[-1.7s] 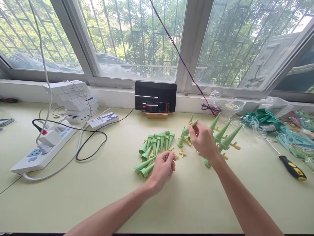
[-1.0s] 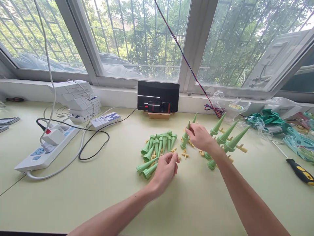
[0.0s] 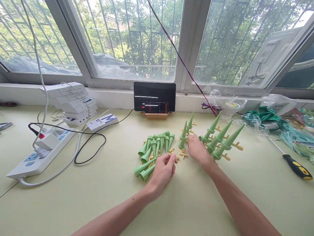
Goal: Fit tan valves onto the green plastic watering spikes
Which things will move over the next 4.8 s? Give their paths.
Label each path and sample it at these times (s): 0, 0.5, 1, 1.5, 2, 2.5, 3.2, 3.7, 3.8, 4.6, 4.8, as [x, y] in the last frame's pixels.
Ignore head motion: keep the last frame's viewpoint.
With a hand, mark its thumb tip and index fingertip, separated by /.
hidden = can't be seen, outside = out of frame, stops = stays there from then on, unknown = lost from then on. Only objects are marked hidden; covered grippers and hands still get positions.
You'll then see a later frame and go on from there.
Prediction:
green watering spike with tan valve: [227, 143] [227, 143] [227, 143] [227, 143] [227, 143] [232, 147] [224, 163] [224, 163] [224, 163] [208, 162] [211, 162]
green watering spike with tan valve: hidden hidden hidden hidden hidden hidden [240, 160] [238, 159] [237, 164] [232, 157] [231, 158]
left hand: [176, 153]/[176, 164] [178, 154]/[177, 165] [178, 154]/[178, 166] [180, 155]/[179, 167] [180, 156]/[179, 167] [180, 156]/[180, 166] [183, 157]/[181, 166] [186, 159]/[183, 168] [188, 162]/[184, 171] [200, 163]/[202, 152] [204, 161]/[206, 151]
right hand: [193, 146]/[188, 143] [188, 146]/[187, 145] [191, 146]/[187, 141] [190, 147]/[185, 146] [189, 152]/[185, 149] [188, 152]/[186, 147] [250, 152]/[257, 149] [246, 152]/[244, 149] [239, 154]/[238, 149] [227, 161]/[229, 154] [222, 164]/[227, 155]

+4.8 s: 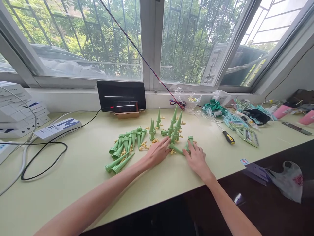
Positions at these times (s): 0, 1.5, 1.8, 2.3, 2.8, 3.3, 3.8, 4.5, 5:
green watering spike with tan valve: [190, 142] [183, 144] stops
green watering spike: hidden hidden [133, 141] [133, 141] [129, 143] [130, 141] [136, 140] [148, 143] [137, 154]
left hand: [171, 149]/[172, 141] [156, 148]/[158, 149] [151, 152]/[153, 153] [148, 158]/[150, 161] [153, 165]/[151, 172] [151, 163]/[151, 170] [147, 162]/[148, 168] [140, 148]/[142, 147] [137, 146]/[138, 144]
right hand: [184, 148]/[188, 141] [162, 158]/[157, 152] [158, 154]/[154, 150] [149, 142]/[147, 145] [135, 142]/[130, 135] [134, 143]/[128, 136] [136, 143]/[133, 141] [147, 154]/[150, 151] [148, 147]/[147, 146]

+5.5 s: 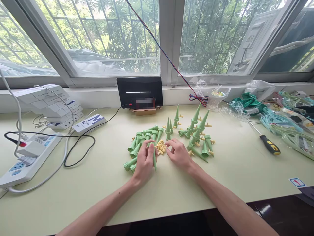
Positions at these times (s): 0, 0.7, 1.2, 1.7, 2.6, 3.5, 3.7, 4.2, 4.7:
tan valve: hidden hidden [160, 152] [160, 153] [165, 147] [159, 150] [159, 150] [161, 148] [162, 148]
left hand: [154, 144]/[155, 143] [152, 142]/[154, 145] [148, 142]/[151, 148] [150, 142]/[153, 149] [154, 143]/[157, 146] [151, 143]/[157, 143] [151, 142]/[157, 144] [154, 142]/[156, 141] [156, 143]/[157, 145]
right hand: [167, 149]/[163, 147] [165, 152]/[162, 149] [163, 154]/[160, 154] [163, 154]/[162, 155] [167, 145]/[165, 148] [164, 151]/[161, 153] [164, 151]/[161, 154] [165, 150]/[162, 151] [166, 150]/[163, 151]

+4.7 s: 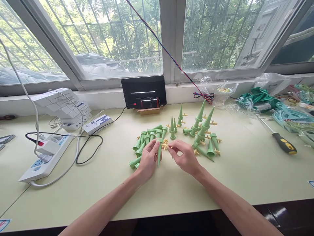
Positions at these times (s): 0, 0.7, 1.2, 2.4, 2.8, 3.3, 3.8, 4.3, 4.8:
green watering spike: [159, 150] [162, 151] [162, 150] [160, 156] [160, 157] [161, 159] [163, 156] stops
tan valve: [165, 146] [165, 147] [166, 146] [165, 149] [165, 149] [166, 151] [166, 150] [167, 152] [168, 152]
left hand: [160, 141]/[161, 143] [161, 141]/[164, 144] [159, 140]/[162, 142] [164, 146]/[163, 143] stops
right hand: [169, 148]/[167, 150] [169, 149]/[167, 150] [170, 149]/[167, 150] [169, 149]/[164, 151] [169, 151]/[166, 153] [166, 150]/[167, 153] [166, 147]/[169, 156] stops

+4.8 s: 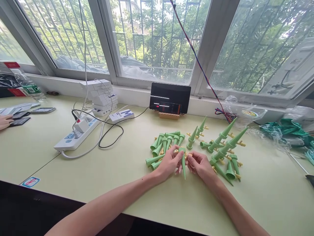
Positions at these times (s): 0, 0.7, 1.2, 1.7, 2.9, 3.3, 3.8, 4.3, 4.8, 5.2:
right hand: [186, 155]/[187, 163] [190, 153]/[193, 165] [190, 152]/[195, 164] [189, 153]/[194, 164] [191, 152]/[195, 164] [191, 152]/[194, 164] [190, 153]/[192, 163] [189, 154]/[191, 162] [190, 152]/[194, 164] [189, 153]/[193, 164]

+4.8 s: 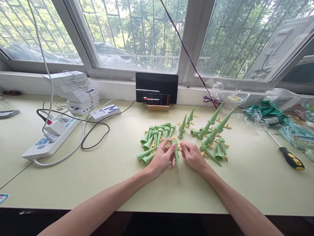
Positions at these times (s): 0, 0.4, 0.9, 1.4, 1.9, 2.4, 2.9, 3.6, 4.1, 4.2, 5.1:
green watering spike: [176, 154] [176, 153] [176, 153] [176, 153] [177, 153] [176, 154] [177, 154] [176, 154] [176, 153] [176, 153] [169, 147]
left hand: [178, 144]/[175, 144] [178, 144]/[175, 144] [176, 143]/[174, 146] [177, 144]/[175, 145] [177, 144]/[176, 145] [176, 143]/[174, 147] [178, 145]/[176, 145] [177, 143]/[176, 146] [177, 143]/[176, 146] [177, 143]/[176, 145] [171, 138]/[165, 137]
right hand: [180, 143]/[185, 153] [179, 143]/[184, 153] [179, 144]/[181, 153] [180, 144]/[186, 154] [180, 143]/[185, 154] [179, 145]/[182, 154] [180, 144]/[185, 154] [179, 144]/[184, 154] [179, 144]/[184, 154] [179, 144]/[183, 154] [178, 147]/[176, 145]

